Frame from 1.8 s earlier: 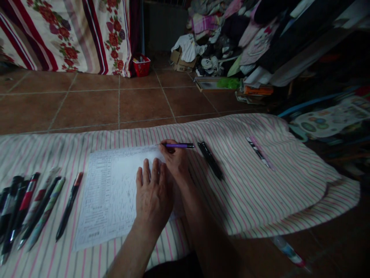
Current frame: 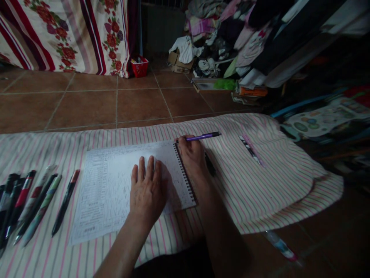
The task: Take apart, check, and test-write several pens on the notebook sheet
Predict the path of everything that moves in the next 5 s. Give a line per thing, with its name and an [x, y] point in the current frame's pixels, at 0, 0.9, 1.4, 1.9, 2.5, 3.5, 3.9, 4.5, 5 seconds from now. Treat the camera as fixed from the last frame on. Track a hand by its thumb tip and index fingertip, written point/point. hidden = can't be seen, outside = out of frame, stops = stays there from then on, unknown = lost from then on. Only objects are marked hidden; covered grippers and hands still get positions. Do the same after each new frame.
purple and black pen: [198, 137] [213, 147] [207, 151] [207, 152] stops
black pen barrel: [64, 207] [64, 207] [64, 207] [64, 207] [64, 207] [64, 207] [64, 207] [95, 186] [118, 171]
rose-gold pen end cap: [76, 175] [76, 175] [76, 175] [76, 175] [76, 175] [76, 175] [89, 170] [109, 163] [124, 158]
left hand: [162, 179]/[159, 163] [162, 178]/[159, 164] [163, 179]/[159, 164] [162, 179]/[159, 163] [163, 179]/[159, 164] [148, 179]/[150, 169] [95, 181]/[101, 169] [72, 183]/[72, 176] [118, 172]/[120, 164]
right hand: [180, 137]/[177, 140] [214, 158]/[214, 163] [212, 160]/[211, 159] [214, 161]/[212, 160] [214, 159]/[213, 160] [155, 167]/[150, 166] [155, 167]/[150, 165] [156, 167]/[150, 165] [155, 165]/[150, 161]

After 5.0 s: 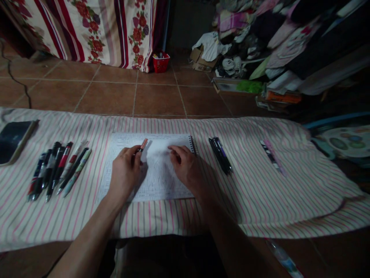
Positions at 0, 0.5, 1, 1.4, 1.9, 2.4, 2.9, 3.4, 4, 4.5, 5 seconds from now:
black pen barrel: [139, 154] [170, 159] [176, 160] [177, 161] [175, 159] [176, 160] [177, 161] [182, 160] [185, 171] [184, 166] [184, 165]
rose-gold pen end cap: [144, 144] [178, 153] [180, 152] [182, 152] [184, 151] [184, 152] [184, 153] [186, 150] [192, 150] [189, 149] [189, 150]
left hand: [140, 154]/[141, 148] [173, 160]/[177, 154] [177, 164]/[178, 156] [178, 164]/[179, 158] [175, 163]/[173, 155] [175, 164]/[173, 167] [175, 164]/[175, 170] [180, 162]/[183, 169] [190, 166]/[195, 170] [189, 163]/[189, 168] [189, 163]/[187, 171]
right hand: [172, 154]/[167, 150] [181, 145]/[177, 155] [183, 147]/[180, 157] [184, 148]/[181, 159] [190, 143]/[184, 152] [190, 144]/[185, 154] [189, 145]/[185, 155] [191, 144]/[184, 146] [193, 150]/[185, 151] [192, 148]/[184, 148] [190, 149]/[184, 153]

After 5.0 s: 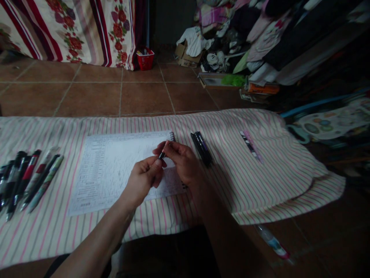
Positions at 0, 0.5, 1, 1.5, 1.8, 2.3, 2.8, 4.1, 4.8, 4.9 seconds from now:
black pen barrel: [158, 162] [158, 163] [156, 170] [155, 161] stops
left hand: [165, 159]/[165, 168] [162, 156]/[165, 167] [163, 158]/[163, 168] [157, 157]/[158, 168] [155, 158]/[156, 170] stops
right hand: [163, 145]/[159, 150] [165, 143]/[158, 143] [162, 146]/[158, 143] [160, 145]/[160, 143] [159, 147]/[159, 149] [159, 145]/[161, 148] [162, 145]/[157, 140] [162, 147]/[163, 139] [167, 146]/[164, 142] [168, 145]/[166, 140]

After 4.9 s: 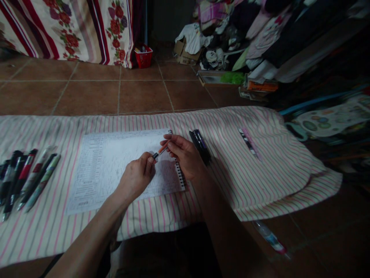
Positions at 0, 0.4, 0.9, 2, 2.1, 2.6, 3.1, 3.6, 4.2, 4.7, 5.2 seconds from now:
black pen barrel: [153, 158] [153, 158] [153, 159] [145, 159] [147, 160] [152, 161] [154, 157] [154, 158] [153, 158] [152, 159] [149, 160]
thin black ink refill: hidden hidden hidden [149, 142] [151, 143] [155, 145] [160, 147] [164, 149] [166, 147] [169, 146] [179, 140]
left hand: [153, 159]/[154, 166] [154, 160]/[154, 166] [153, 160]/[154, 166] [149, 149]/[153, 153] [151, 150]/[155, 154] [160, 155]/[162, 162] [161, 158]/[162, 161] [162, 159]/[161, 162] [162, 160]/[160, 162] [161, 161]/[159, 164] [159, 161]/[157, 164]
right hand: [166, 143]/[164, 138] [169, 141]/[166, 137] [170, 141]/[168, 137] [169, 142]/[166, 142] [169, 140]/[165, 140] [160, 147]/[158, 145] [161, 145]/[160, 146] [169, 140]/[167, 142] [175, 137]/[172, 139] [181, 134]/[179, 135] [199, 129]/[194, 132]

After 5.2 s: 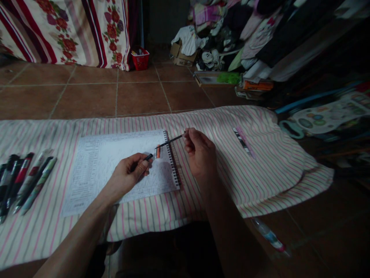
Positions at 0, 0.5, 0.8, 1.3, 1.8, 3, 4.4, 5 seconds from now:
black pen barrel: [143, 161] [143, 161] [140, 158] [137, 156] [135, 154] [134, 154] [140, 160] [139, 160]
thin black ink refill: [172, 140] [172, 135] [166, 131] [153, 134] [144, 145] [142, 150] [134, 145] [134, 145]
left hand: [152, 161]/[152, 164] [151, 163]/[151, 161] [148, 161]/[148, 155] [145, 158]/[146, 154] [143, 158]/[143, 151] [142, 155]/[140, 150] [145, 163]/[148, 156] [145, 162]/[149, 156]
right hand: [190, 129]/[187, 132] [189, 132]/[190, 135] [181, 136]/[182, 136] [165, 145]/[166, 142] [155, 150]/[158, 149] [154, 154]/[153, 154] [145, 163]/[139, 155] [142, 163]/[135, 156]

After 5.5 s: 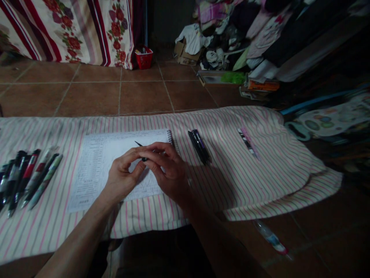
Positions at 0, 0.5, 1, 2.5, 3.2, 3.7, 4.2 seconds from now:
black pen barrel: [143, 159] [143, 158] [145, 156] [136, 151] [135, 151] [138, 152] [140, 153]
thin black ink refill: [139, 144] [139, 144] [139, 144] [139, 144] [142, 147] [160, 131] [166, 130]
left hand: [149, 161]/[153, 155] [147, 160]/[152, 156] [148, 159]/[152, 155] [142, 155]/[145, 150] [141, 156]/[143, 152] [144, 156]/[145, 151] [145, 155]/[147, 150]
right hand: [148, 160]/[139, 154] [150, 160]/[138, 152] [147, 159]/[142, 151] [153, 157]/[155, 155] [155, 154]/[154, 155] [168, 142]/[165, 141] [167, 142]/[169, 134]

